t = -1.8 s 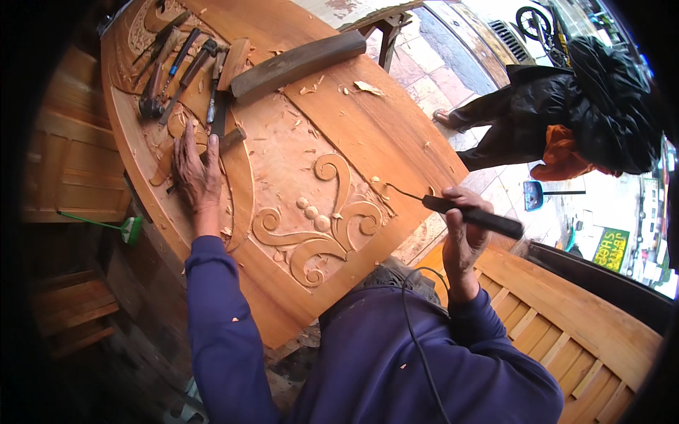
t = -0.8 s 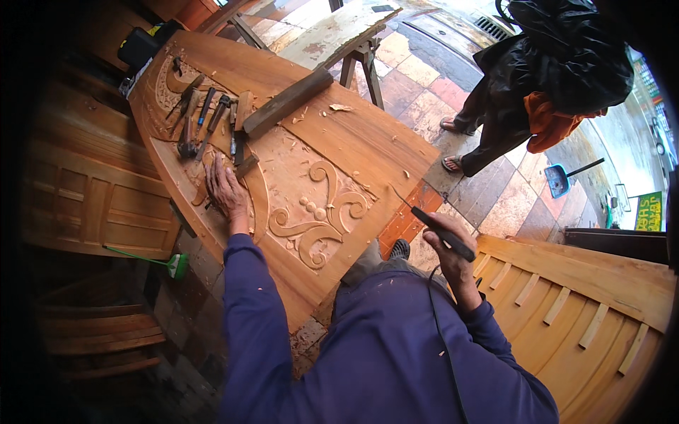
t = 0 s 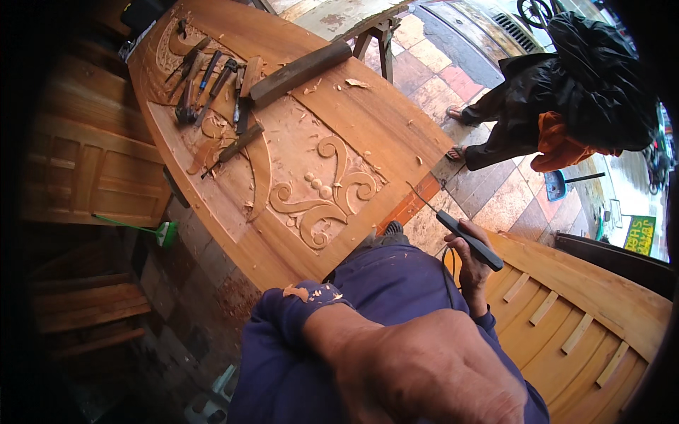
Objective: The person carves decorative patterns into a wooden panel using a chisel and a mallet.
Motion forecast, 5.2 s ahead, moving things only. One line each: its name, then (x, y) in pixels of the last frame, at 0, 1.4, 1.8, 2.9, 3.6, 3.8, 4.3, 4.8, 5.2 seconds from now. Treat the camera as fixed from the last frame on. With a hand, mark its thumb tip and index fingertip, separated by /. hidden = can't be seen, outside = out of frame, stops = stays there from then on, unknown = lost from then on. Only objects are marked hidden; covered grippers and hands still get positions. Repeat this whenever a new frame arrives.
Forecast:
black-handled chisel: (454, 227) (384, 198) (219, 112) (218, 127) stops
wooden-handled chisel: (232, 149) (232, 149) (232, 149) (333, 195) (411, 194) (401, 196) (395, 196) (380, 193) (399, 194)
left hand: outside (405, 206)/(421, 184) (223, 123)/(219, 116) (390, 191)/(383, 191) (407, 212)/(401, 199) (428, 195)/(419, 193) (413, 184)/(406, 197) (400, 187)/(400, 194) (418, 185)/(410, 196)
right hand: (455, 242)/(462, 224) (452, 242)/(440, 204) (445, 228)/(440, 205) (420, 220)/(419, 179) (437, 209)/(426, 194) (427, 216)/(418, 204) (417, 215)/(409, 203) (407, 220)/(402, 204) (423, 211)/(412, 205)

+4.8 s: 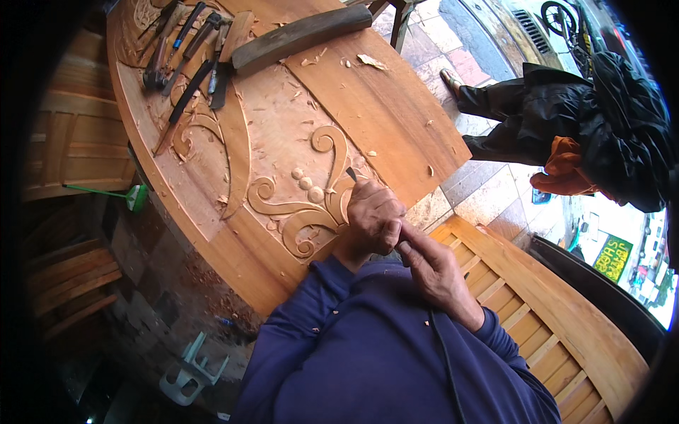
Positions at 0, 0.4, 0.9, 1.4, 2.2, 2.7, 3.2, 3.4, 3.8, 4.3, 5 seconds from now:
wooden-handled chisel: (381, 210) (401, 211) (399, 206) (398, 212) (402, 205) (394, 206) (406, 214) (405, 210) (400, 207) (391, 211) (401, 209)
left hand: (407, 209)/(403, 211) (425, 204)/(412, 211) (420, 199)/(411, 210) (424, 219)/(412, 214) (421, 202)/(413, 205) (413, 202)/(407, 209) (425, 215)/(418, 211) (422, 206)/(415, 205) (421, 203)/(417, 202) (409, 214)/(406, 210) (421, 213)/(416, 209)
right hand: (407, 244)/(402, 221) (425, 234)/(411, 221) (422, 231)/(408, 218) (424, 244)/(416, 223) (429, 230)/(417, 210) (410, 232)/(403, 213) (424, 240)/(414, 220) (428, 230)/(415, 215) (425, 230)/(412, 212) (407, 242)/(399, 220) (424, 237)/(411, 221)

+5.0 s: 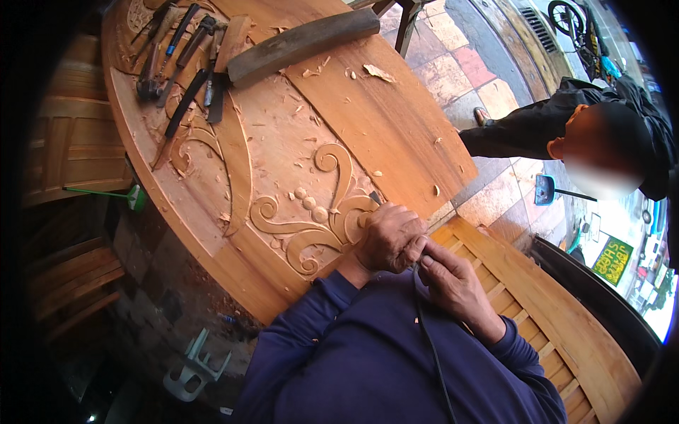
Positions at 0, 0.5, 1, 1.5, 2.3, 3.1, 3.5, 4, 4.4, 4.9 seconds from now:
wooden-handled chisel: (404, 233) (395, 232) (407, 228) (424, 216) (440, 218) (437, 222) (468, 207) (439, 156) (366, 112) (335, 129)
left hand: (424, 237)/(420, 231) (423, 242)/(419, 231) (426, 238)/(425, 223) (436, 237)/(439, 202) (335, 174)/(314, 144) (342, 184)/(338, 169) (336, 181)/(327, 160) (316, 175)/(299, 157) (320, 121)/(302, 100) (257, 111)/(283, 69)
right hand: (426, 260)/(414, 242) (421, 263)/(414, 239) (431, 250)/(417, 233) (443, 229)/(432, 212) (456, 246)/(452, 223) (443, 253)/(445, 226) (497, 230)/(506, 206) (465, 142)/(456, 120) (357, 106)/(338, 71) (323, 122)/(319, 67)

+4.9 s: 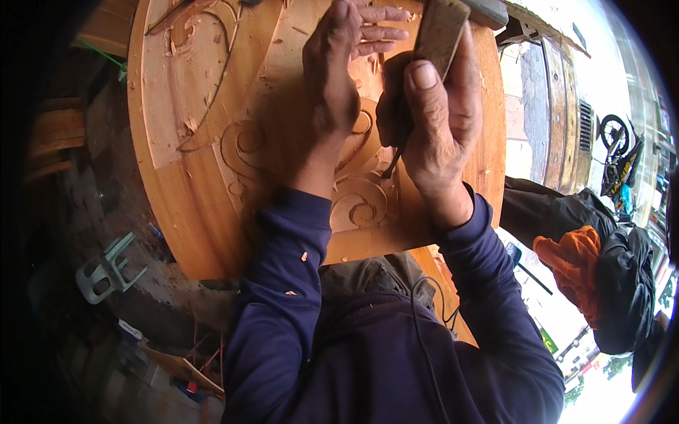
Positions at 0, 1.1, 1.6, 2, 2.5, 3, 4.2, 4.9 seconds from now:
wooden-handled chisel: (419, 85) (367, 94) (424, 95) (428, 103) (482, 138) (414, 94) (434, 105) (381, 95)
left hand: outside (335, 16)/(357, 12) outside outside outside outside outside outside
right hand: (424, 64)/(444, 6) (354, 67)/(358, 28) (443, 50)/(460, 18) (449, 61)/(465, 37) (541, 110)/(534, 67) (435, 44)/(432, 3) (483, 58)/(436, 50) (376, 45)/(373, 8)

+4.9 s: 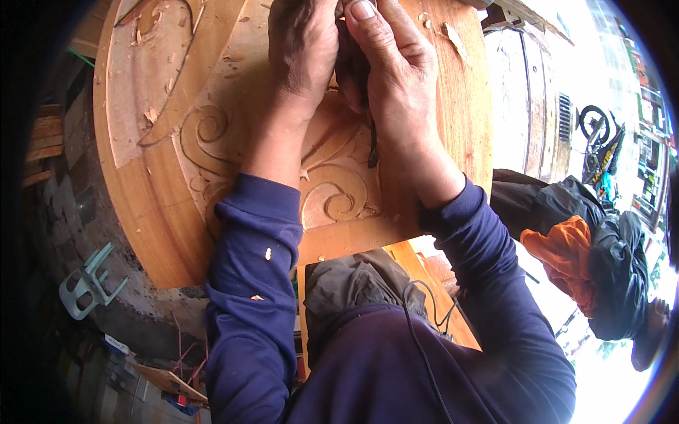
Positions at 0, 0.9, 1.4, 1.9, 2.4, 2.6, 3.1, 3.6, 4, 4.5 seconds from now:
wooden-handled chisel: (361, 69) (379, 73) (365, 67) (397, 60) (377, 80) (358, 80) (366, 71) (371, 79) (376, 101) (393, 99)
right hand: (355, 12)/outside outside (367, 23)/outside outside (383, 22)/outside (365, 18)/outside (369, 34)/(379, 0) (370, 38)/outside (385, 33)/outside (393, 47)/(397, 5)

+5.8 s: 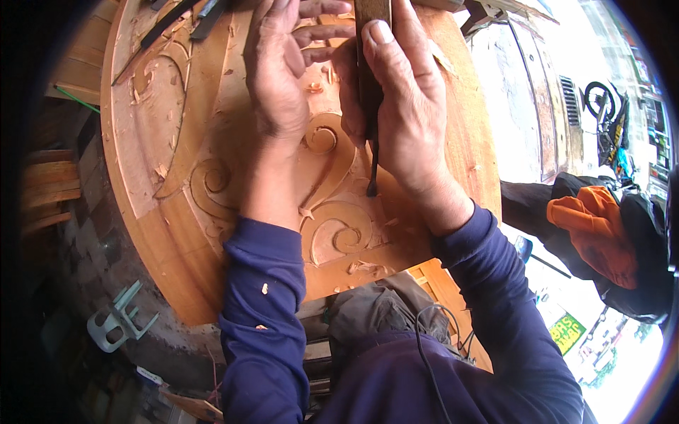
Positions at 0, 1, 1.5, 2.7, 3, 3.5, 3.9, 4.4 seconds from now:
wooden-handled chisel: (370, 90) (372, 93) (356, 89) (358, 94) (351, 105) (363, 95) (355, 103) (345, 101)
left hand: outside outside outside (329, 4)/outside (314, 23)/(334, 15) outside (337, 6)/outside outside
right hand: (378, 27)/outside (372, 44)/(367, 10) (357, 42)/outside (351, 52)/(357, 10) (345, 68)/(363, 23) (361, 52)/(371, 9) (352, 57)/(360, 14) (341, 58)/(342, 7)

